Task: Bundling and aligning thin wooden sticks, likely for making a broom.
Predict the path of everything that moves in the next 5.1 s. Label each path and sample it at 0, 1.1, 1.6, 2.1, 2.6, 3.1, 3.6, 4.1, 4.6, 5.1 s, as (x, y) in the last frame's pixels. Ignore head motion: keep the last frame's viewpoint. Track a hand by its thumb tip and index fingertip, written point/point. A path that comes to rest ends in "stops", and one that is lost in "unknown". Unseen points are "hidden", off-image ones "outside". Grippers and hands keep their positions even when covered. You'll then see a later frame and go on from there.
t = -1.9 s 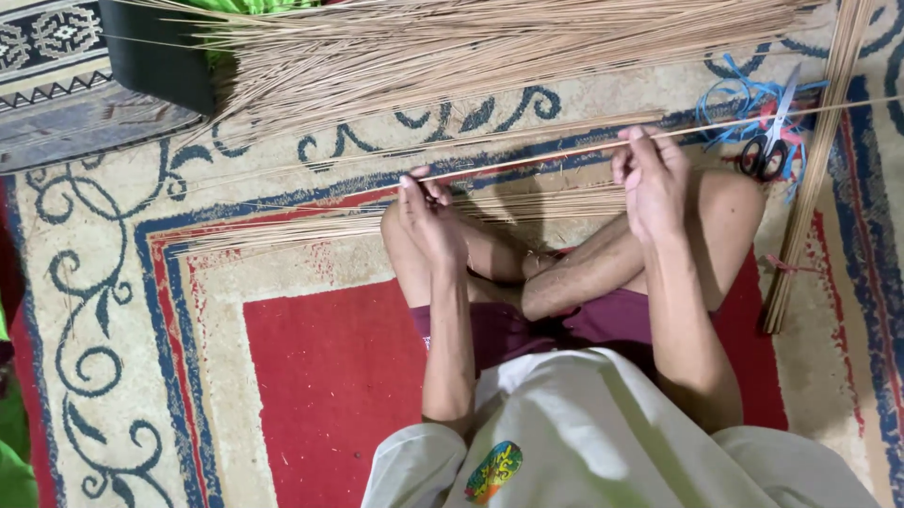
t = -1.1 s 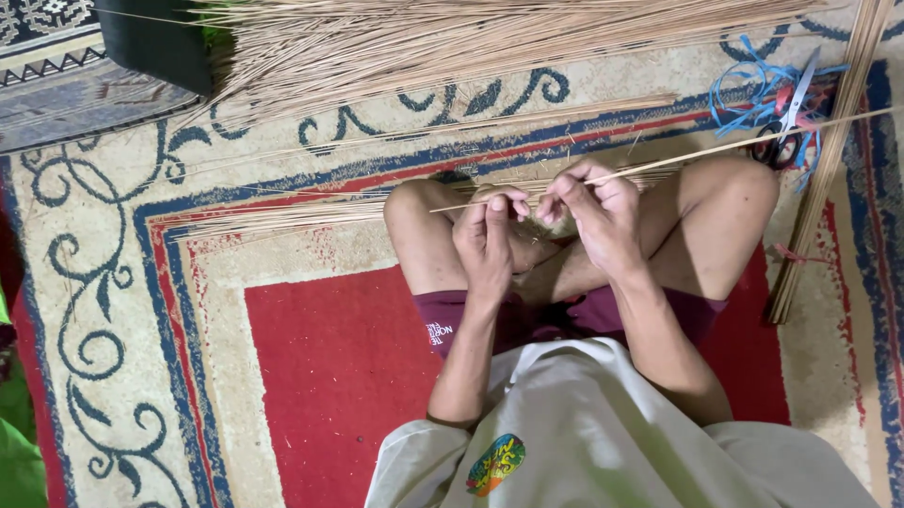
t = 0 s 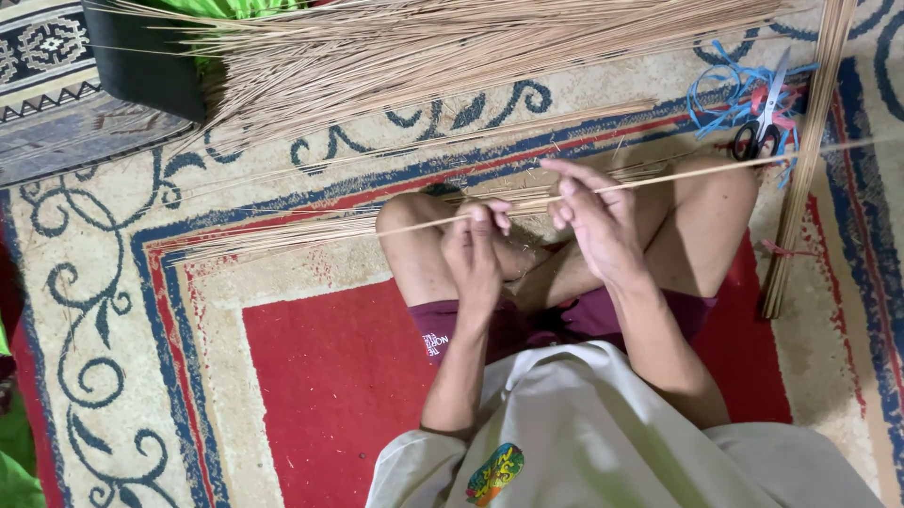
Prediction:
long thin wooden stick: (650, 181) (553, 199) (542, 201) (465, 216) (430, 218) (374, 221) (345, 232) (313, 237) (300, 235) (291, 263)
left hand: (477, 205)/(507, 208) (461, 202)/(493, 206) (458, 203)/(490, 206) (461, 206)/(492, 210) (474, 205)/(505, 209) (475, 202)/(505, 202) (460, 207)/(494, 206) (446, 203)/(479, 202) (429, 207)/(457, 203) (406, 213)/(432, 207)
right hand: (559, 189)/(548, 163) (588, 185)/(567, 164) (594, 183)/(577, 159) (588, 186)/(579, 158) (589, 182)/(577, 154) (584, 186)/(555, 181) (597, 186)/(562, 187) (627, 166)/(606, 171) (600, 170)/(614, 112) (622, 145)/(609, 156)

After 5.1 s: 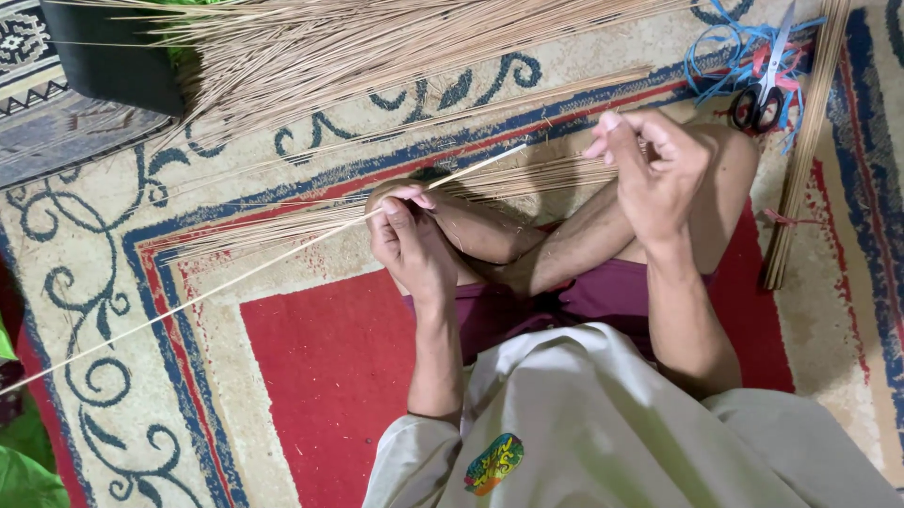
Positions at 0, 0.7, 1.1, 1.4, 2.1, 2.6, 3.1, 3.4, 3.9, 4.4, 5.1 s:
long thin wooden stick: (268, 262) (273, 222) (277, 227) (285, 231) (281, 239) (302, 277) (299, 250) (300, 241) (289, 211) (302, 195) (303, 205)
left hand: (386, 204)/(413, 195) (426, 189)/(454, 189) (419, 193)/(452, 191) (420, 193)/(453, 192) (433, 193)/(467, 191) (457, 200)/(494, 192) (445, 193)/(479, 189) (439, 191)/(474, 187) (542, 188)/(537, 175) (494, 184)/(501, 186) (522, 179)/(525, 159)
right hand: (611, 118)/(598, 131) (541, 168)/(517, 162) (553, 169)/(523, 182) (536, 192)/(529, 189) (558, 159)/(539, 164) (556, 159)/(540, 188) (584, 154)/(552, 166) (552, 177)/(544, 148) (560, 173)/(548, 174) (590, 161)/(572, 163) (612, 149)/(592, 154)

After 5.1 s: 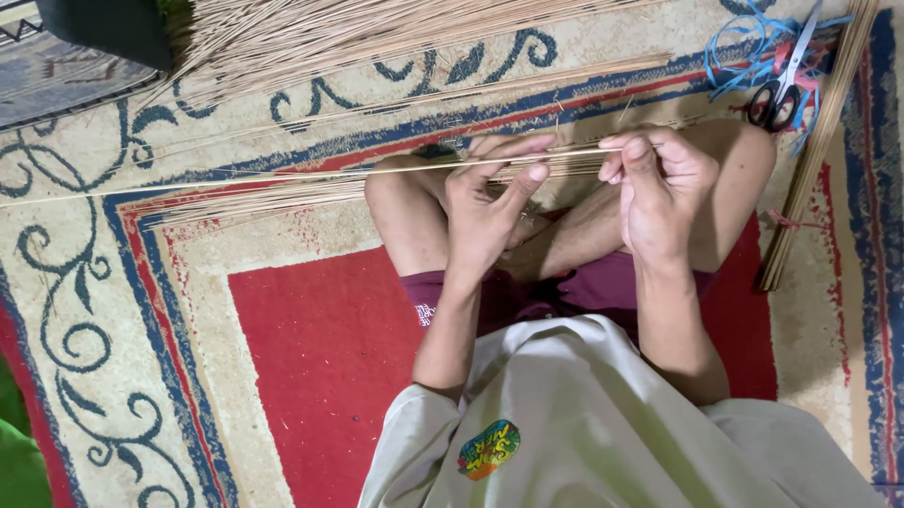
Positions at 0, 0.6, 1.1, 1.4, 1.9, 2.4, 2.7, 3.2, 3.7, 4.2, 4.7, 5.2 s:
long thin wooden stick: (304, 175) (332, 126) (337, 176) (352, 214) (361, 210) (364, 221) (369, 205) (374, 196) (395, 156) (408, 140) (377, 182) (357, 176)
left hand: (541, 162)/(546, 141) (411, 149)/(435, 154) (491, 152)/(515, 145) (518, 174)/(536, 163) (513, 175)/(537, 165) (521, 175)/(537, 161) (537, 174)/(532, 160) (535, 178)/(512, 158) (493, 158)/(485, 109) (329, 165)/(344, 162) (568, 166)/(573, 149) (484, 153)/(513, 156)
right hand: (635, 137)/(610, 141) (661, 123)/(633, 130) (643, 133)/(618, 133) (559, 172)/(551, 169) (546, 177)/(548, 174) (541, 191)/(545, 185) (535, 199)/(540, 192) (632, 140)/(599, 145) (674, 120)/(655, 128) (702, 114)/(681, 127) (635, 139)/(609, 152) (595, 163)/(588, 163)

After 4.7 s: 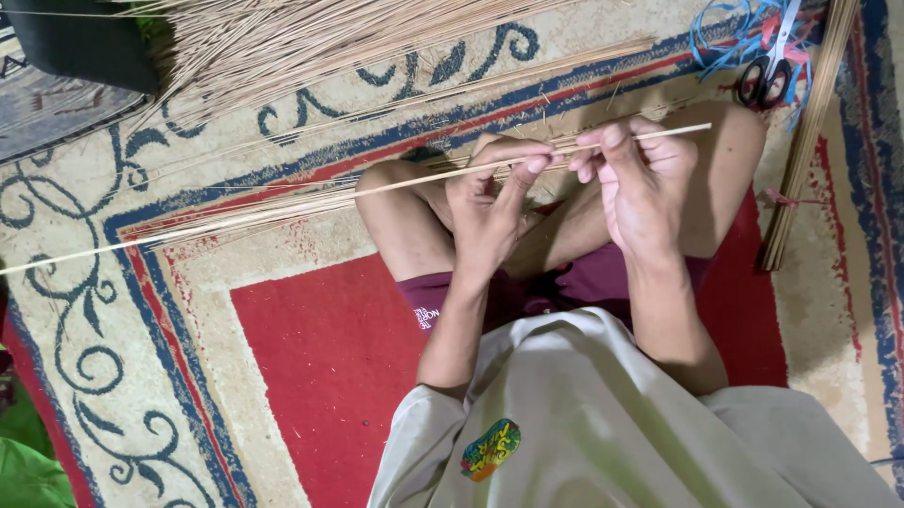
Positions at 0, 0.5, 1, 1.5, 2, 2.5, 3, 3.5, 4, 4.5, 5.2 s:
long thin wooden stick: (356, 193) (334, 189) (328, 189) (346, 155) (358, 140) (368, 135) (427, 148) (455, 126) (455, 136) (457, 143) (454, 150)
left hand: (544, 163)/(547, 145) (458, 157)/(488, 157) (536, 159)/(531, 136) (441, 147)/(453, 152) (395, 139)/(403, 151) (436, 154)/(400, 89) (509, 153)/(507, 139) (466, 164)/(467, 158) (503, 152)/(502, 138) (473, 150)/(473, 155) (482, 150)/(481, 153)
right hand: (612, 130)/(589, 144) (574, 157)/(568, 157) (621, 127)/(595, 124) (646, 114)/(622, 114) (718, 92)/(692, 104) (758, 74)/(736, 87) (644, 129)/(627, 129) (712, 101)/(690, 114) (704, 109)/(686, 121) (683, 123)/(669, 129) (676, 130)/(660, 132)

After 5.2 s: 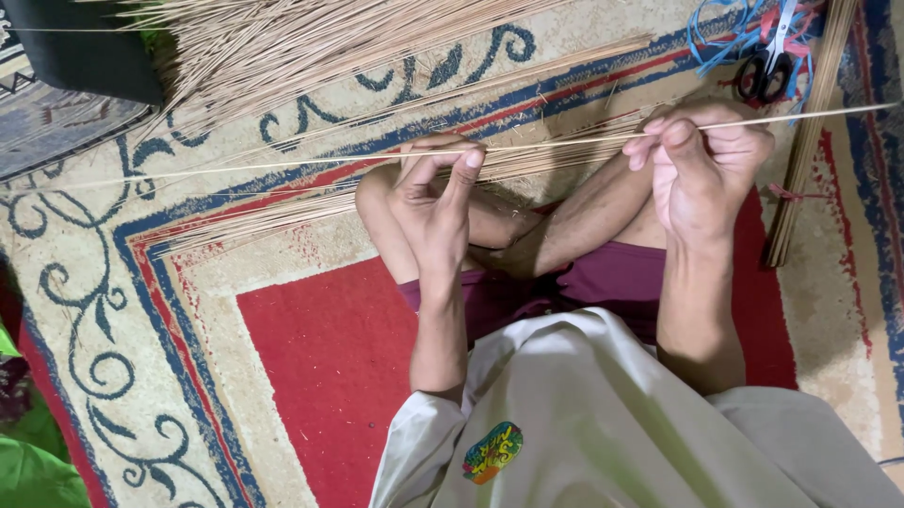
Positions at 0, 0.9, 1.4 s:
long thin wooden stick: (449, 151) (453, 130) (453, 126)
left hand: (476, 150)/(475, 154) (501, 184)/(500, 192) (468, 159)/(455, 131)
right hand: (670, 127)/(656, 129) (668, 131)/(661, 132) (698, 112)/(685, 121)

